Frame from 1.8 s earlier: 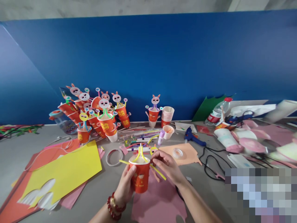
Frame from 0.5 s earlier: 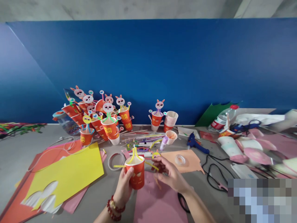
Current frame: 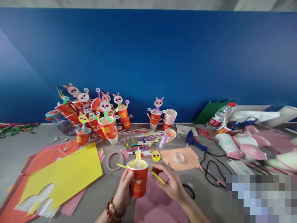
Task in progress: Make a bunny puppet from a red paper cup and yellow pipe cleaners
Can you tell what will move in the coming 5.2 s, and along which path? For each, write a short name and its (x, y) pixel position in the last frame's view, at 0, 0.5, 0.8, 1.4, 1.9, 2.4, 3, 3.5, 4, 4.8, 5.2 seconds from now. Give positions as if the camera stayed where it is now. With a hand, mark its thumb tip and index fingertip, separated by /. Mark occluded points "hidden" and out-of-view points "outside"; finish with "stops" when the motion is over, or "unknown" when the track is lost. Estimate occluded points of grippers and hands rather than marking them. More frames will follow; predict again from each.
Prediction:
red paper cup with yellow pipe cleaner arms: (139, 180) (140, 183) (140, 184) (141, 184) (141, 184) (141, 183) (142, 183) (143, 185) (144, 192) (144, 193) (146, 199)
left hand: (133, 170)/(138, 163) (135, 174)/(139, 164) (137, 176)/(141, 165) (140, 179)/(141, 162) (141, 181)/(141, 162) (141, 180)/(140, 162) (140, 176)/(139, 157) (142, 178)/(142, 163) (145, 183)/(147, 172) (135, 165)/(148, 165) (138, 166)/(150, 171)
right hand: (153, 176)/(151, 167) (154, 178)/(150, 171) (156, 180)/(151, 175) (156, 181)/(154, 177) (156, 180)/(155, 177) (156, 179)/(156, 177) (155, 177)/(156, 174) (156, 179)/(157, 178) (158, 185)/(158, 183) stops

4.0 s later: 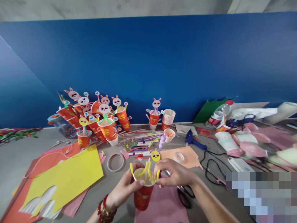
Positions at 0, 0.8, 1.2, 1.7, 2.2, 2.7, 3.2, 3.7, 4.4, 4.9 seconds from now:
red paper cup with yellow pipe cleaner arms: (143, 191) (144, 192) (145, 197) (145, 198) (145, 198) (145, 197) (143, 193) (136, 180) (136, 180) (136, 182)
black-handled scissors: (182, 191) (182, 191) (182, 191) (182, 191) (182, 191) (182, 191) (182, 191) (179, 187) (189, 191) (176, 189)
left hand: (144, 181)/(146, 171) (134, 164)/(147, 165) (137, 165)/(149, 170) (136, 168)/(146, 170) (136, 168)/(145, 170) (136, 169)/(145, 172) (138, 181)/(147, 169) (135, 170)/(137, 158) (136, 171)/(139, 159) (136, 173)/(137, 159)
right hand: (156, 184)/(157, 181) (158, 184)/(157, 181) (158, 184)/(158, 181) (158, 183)/(159, 181) (158, 182)/(159, 180) (158, 182)/(160, 180) (156, 178)/(156, 177) (179, 183)/(181, 184) (190, 196)/(194, 198) (172, 195)/(180, 194)

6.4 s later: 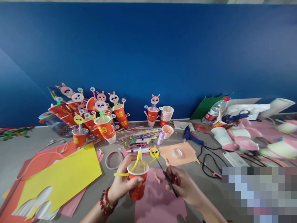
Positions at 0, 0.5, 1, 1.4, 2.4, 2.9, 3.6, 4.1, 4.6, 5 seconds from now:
left hand: (142, 176)/(142, 164) (142, 177)/(141, 163) (142, 177)/(141, 162) (140, 177)/(139, 162) (141, 178)/(142, 165) (141, 178)/(140, 163) (141, 176)/(141, 164) (141, 176)/(141, 164) (141, 179)/(142, 165) (142, 182)/(144, 166)

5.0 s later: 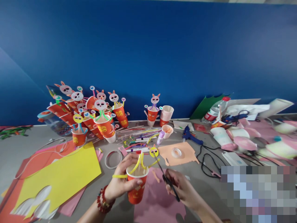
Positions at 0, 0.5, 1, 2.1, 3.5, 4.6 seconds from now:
red paper cup with yellow pipe cleaner arms: (136, 185) (136, 184) (137, 178) (139, 180) (137, 181) (147, 190)
black-handled scissors: (166, 178) (166, 179) (167, 177) (168, 189) stops
left hand: (142, 182)/(143, 165) (142, 180)/(143, 165) (136, 172)/(137, 155) (135, 169)/(141, 153) (133, 169)/(142, 153) (133, 170)/(139, 171)
right hand: (162, 184)/(170, 185) (162, 184)/(172, 185) (167, 180)/(172, 183) (162, 170)/(161, 168) (153, 177)/(150, 173) (160, 174)/(158, 174)

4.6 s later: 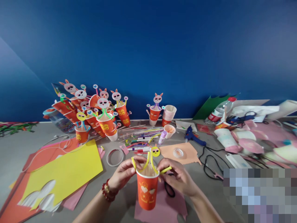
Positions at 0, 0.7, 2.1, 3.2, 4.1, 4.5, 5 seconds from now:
left hand: (134, 169)/(140, 169) (138, 171)/(143, 173) (141, 196)/(149, 163) (133, 167)/(146, 163) (133, 182)/(146, 167) (131, 194)/(147, 170) (131, 197)/(148, 172)
right hand: (161, 173)/(159, 173) (161, 172)/(160, 173) (151, 171)/(150, 173) (151, 168)/(150, 171) (148, 172)/(148, 175) (147, 178)/(147, 181) (146, 185)/(144, 186)

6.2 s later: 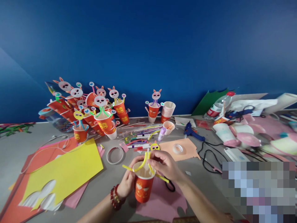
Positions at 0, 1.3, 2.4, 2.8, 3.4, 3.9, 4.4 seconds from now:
red paper cup with yellow pipe cleaner arms: (144, 183) (144, 175) (140, 175) (140, 177) (140, 176) (140, 174) (141, 170)
left hand: (132, 169)/(144, 158) (139, 169)/(143, 152) (137, 160)/(142, 156) (137, 162)/(142, 156) (136, 160)/(143, 155) (138, 167)/(143, 150) (134, 157)/(142, 150)
right hand: (148, 159)/(150, 164) (146, 173)/(146, 160) (153, 164)/(152, 163) (152, 166)/(150, 165) (152, 165)/(151, 165) (152, 164)/(151, 165) (154, 162)/(153, 162)

